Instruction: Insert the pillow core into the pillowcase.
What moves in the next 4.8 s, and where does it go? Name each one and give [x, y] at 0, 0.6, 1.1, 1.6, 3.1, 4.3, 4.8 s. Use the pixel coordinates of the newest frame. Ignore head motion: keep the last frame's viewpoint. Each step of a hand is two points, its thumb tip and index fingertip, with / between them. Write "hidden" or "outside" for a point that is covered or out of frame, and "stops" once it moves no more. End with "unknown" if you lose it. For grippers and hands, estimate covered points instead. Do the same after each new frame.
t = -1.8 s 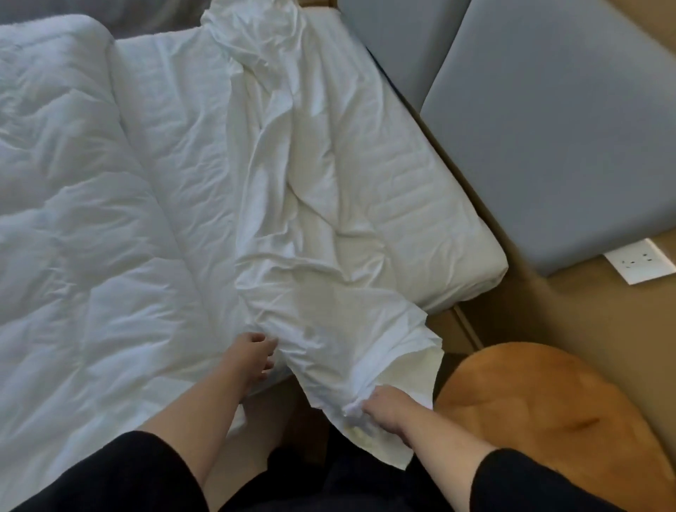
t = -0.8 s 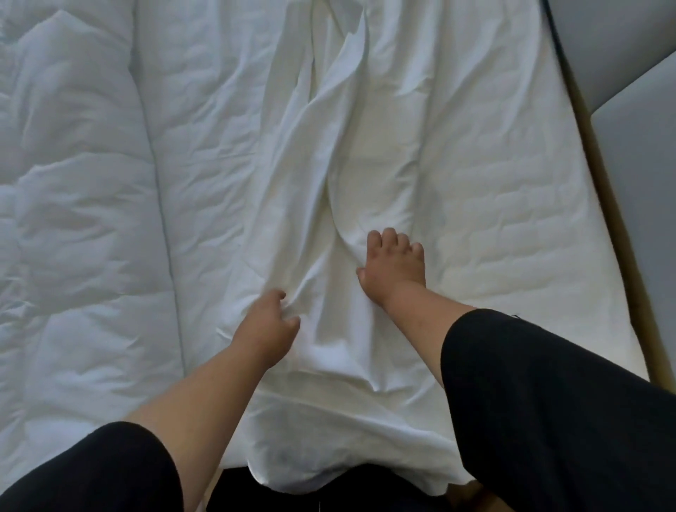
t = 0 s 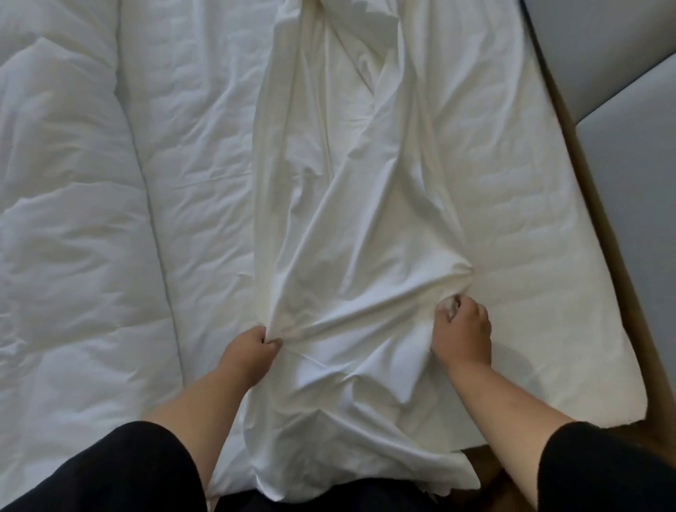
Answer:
white fabric bedding cover: [354, 243] [342, 241] [418, 268] [446, 234] [475, 275] [489, 254] [311, 276]
left hand: [279, 338]/[269, 348] [351, 450]/[320, 472] [365, 407]/[360, 401] [371, 385]/[360, 372] [261, 452]/[245, 455] [281, 358]/[321, 381] outside
right hand: [441, 311]/[447, 312] [362, 379]/[353, 382] outside [663, 386]/[645, 347] outside outside outside

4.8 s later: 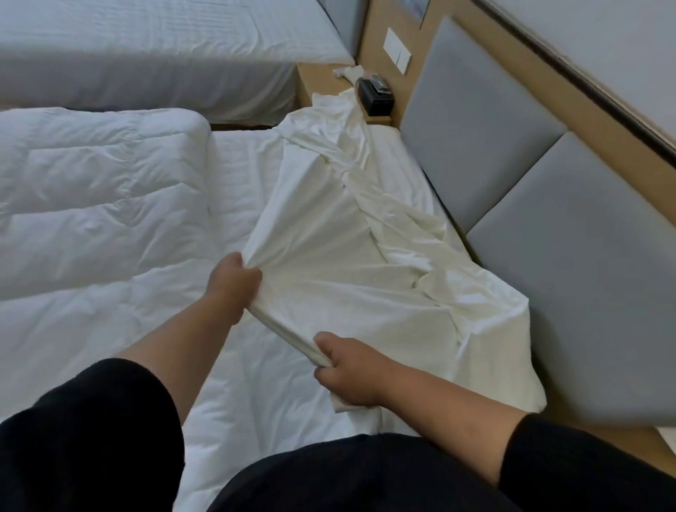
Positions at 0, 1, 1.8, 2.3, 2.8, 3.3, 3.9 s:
white fabric bedding cover: [380, 274] [291, 273] [291, 273] [314, 189] [308, 176] [324, 156] [339, 171]
left hand: [254, 277]/[254, 272] [197, 337]/[194, 325] [302, 221]/[293, 213] [303, 199]/[286, 186] [294, 189]/[286, 175] [294, 186]/[285, 177] [293, 188]/[283, 180]
right hand: [318, 370]/[327, 365] [265, 341]/[263, 326] [336, 201]/[344, 187] [311, 208]/[323, 185] [289, 174]/[309, 154] [360, 155]/[356, 146] [342, 176]/[339, 155]

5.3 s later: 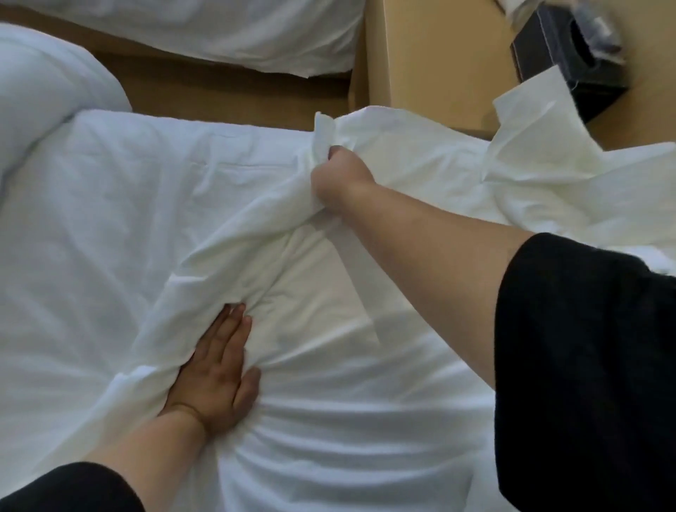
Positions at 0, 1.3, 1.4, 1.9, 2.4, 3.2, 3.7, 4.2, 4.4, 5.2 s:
white fabric bedding cover: [359, 317] outside outside outside outside hidden hidden hidden hidden hidden
left hand: [258, 357]/[245, 313] outside outside outside outside unknown
right hand: [321, 164]/[319, 154] outside outside outside outside unknown

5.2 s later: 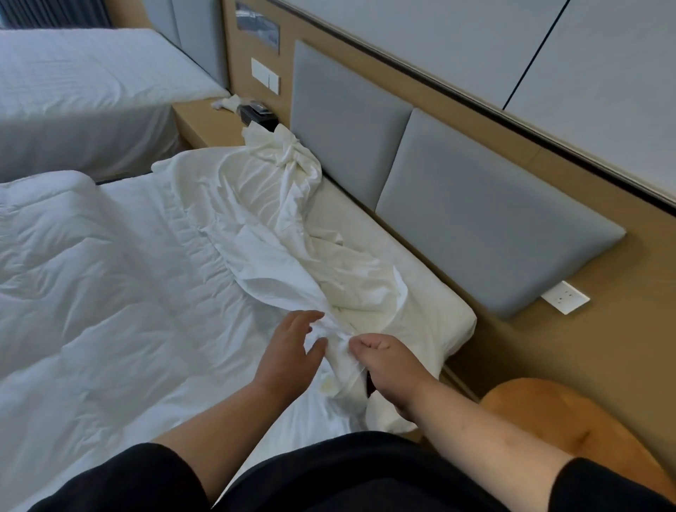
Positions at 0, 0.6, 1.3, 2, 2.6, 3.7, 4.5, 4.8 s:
white fabric bedding cover: [290, 264] [295, 278] [285, 291] [295, 280] [296, 287] [327, 273] [354, 226] [373, 215]
left hand: [324, 337]/[325, 315] [282, 376]/[275, 376] [267, 413]/[256, 408] [277, 397]/[276, 390] [386, 394]/[381, 416] [396, 325]/[366, 327] [418, 283]/[407, 285] [449, 285]/[439, 271]
right hand: [348, 338]/[352, 368] [406, 307]/[392, 314] [372, 313]/[364, 318] [380, 363]/[386, 337] [375, 349]/[382, 347] [442, 309]/[442, 317] [412, 243]/[406, 268] [434, 258]/[439, 273]

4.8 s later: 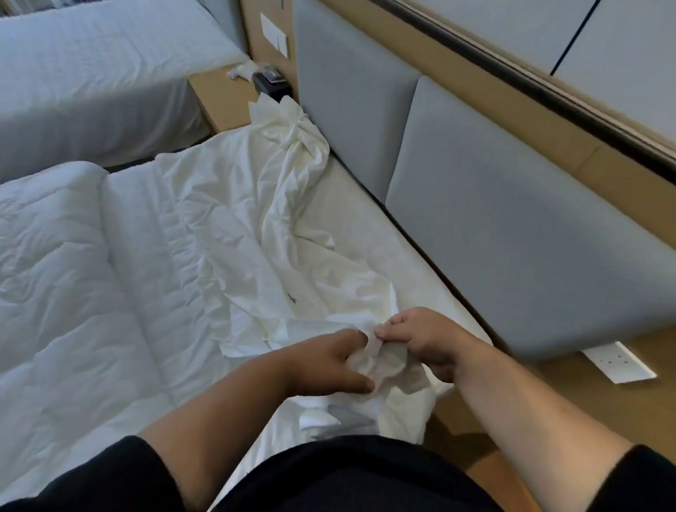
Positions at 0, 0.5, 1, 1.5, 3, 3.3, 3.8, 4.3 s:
white fabric bedding cover: [285, 269] [247, 288] [233, 303] [221, 289] [243, 285] [245, 287] [241, 288] [240, 291]
left hand: [373, 386]/[359, 365] [344, 373]/[356, 330] [353, 390]/[332, 401] [333, 353]/[331, 363] [352, 383]/[350, 373] [374, 392]/[372, 384] [375, 389]/[383, 384] [378, 396]/[379, 381]
right hand: [371, 332]/[380, 350] [402, 378]/[382, 385] [335, 423]/[379, 411] [352, 400]/[373, 418] [400, 440]/[392, 448] [374, 457]/[396, 455] [358, 459]/[386, 441] [356, 455]/[377, 442]

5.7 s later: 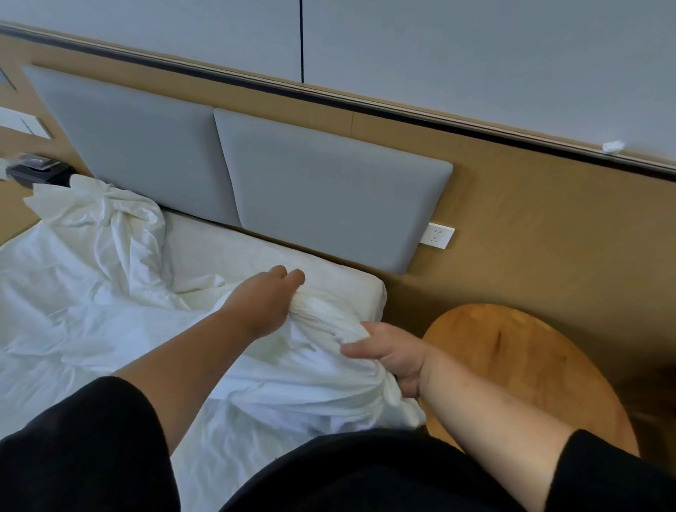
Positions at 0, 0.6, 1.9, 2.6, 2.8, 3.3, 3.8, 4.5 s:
white fabric bedding cover: [169, 317] [167, 322] [181, 319] [185, 322] [187, 322] [190, 321] [194, 323] [185, 320]
left hand: [277, 299]/[296, 283] [293, 307]/[300, 303] [286, 316]/[289, 320] [301, 324]/[300, 317] [304, 308]/[308, 304] [306, 327]/[310, 314] [313, 328]/[321, 295] [295, 317]/[307, 292]
right hand: [334, 357]/[324, 348] [338, 345]/[320, 335] [323, 365]/[322, 351] [332, 357]/[316, 351] [326, 369]/[325, 349] [334, 375]/[318, 362] [338, 369]/[323, 353] [321, 372]/[320, 360]

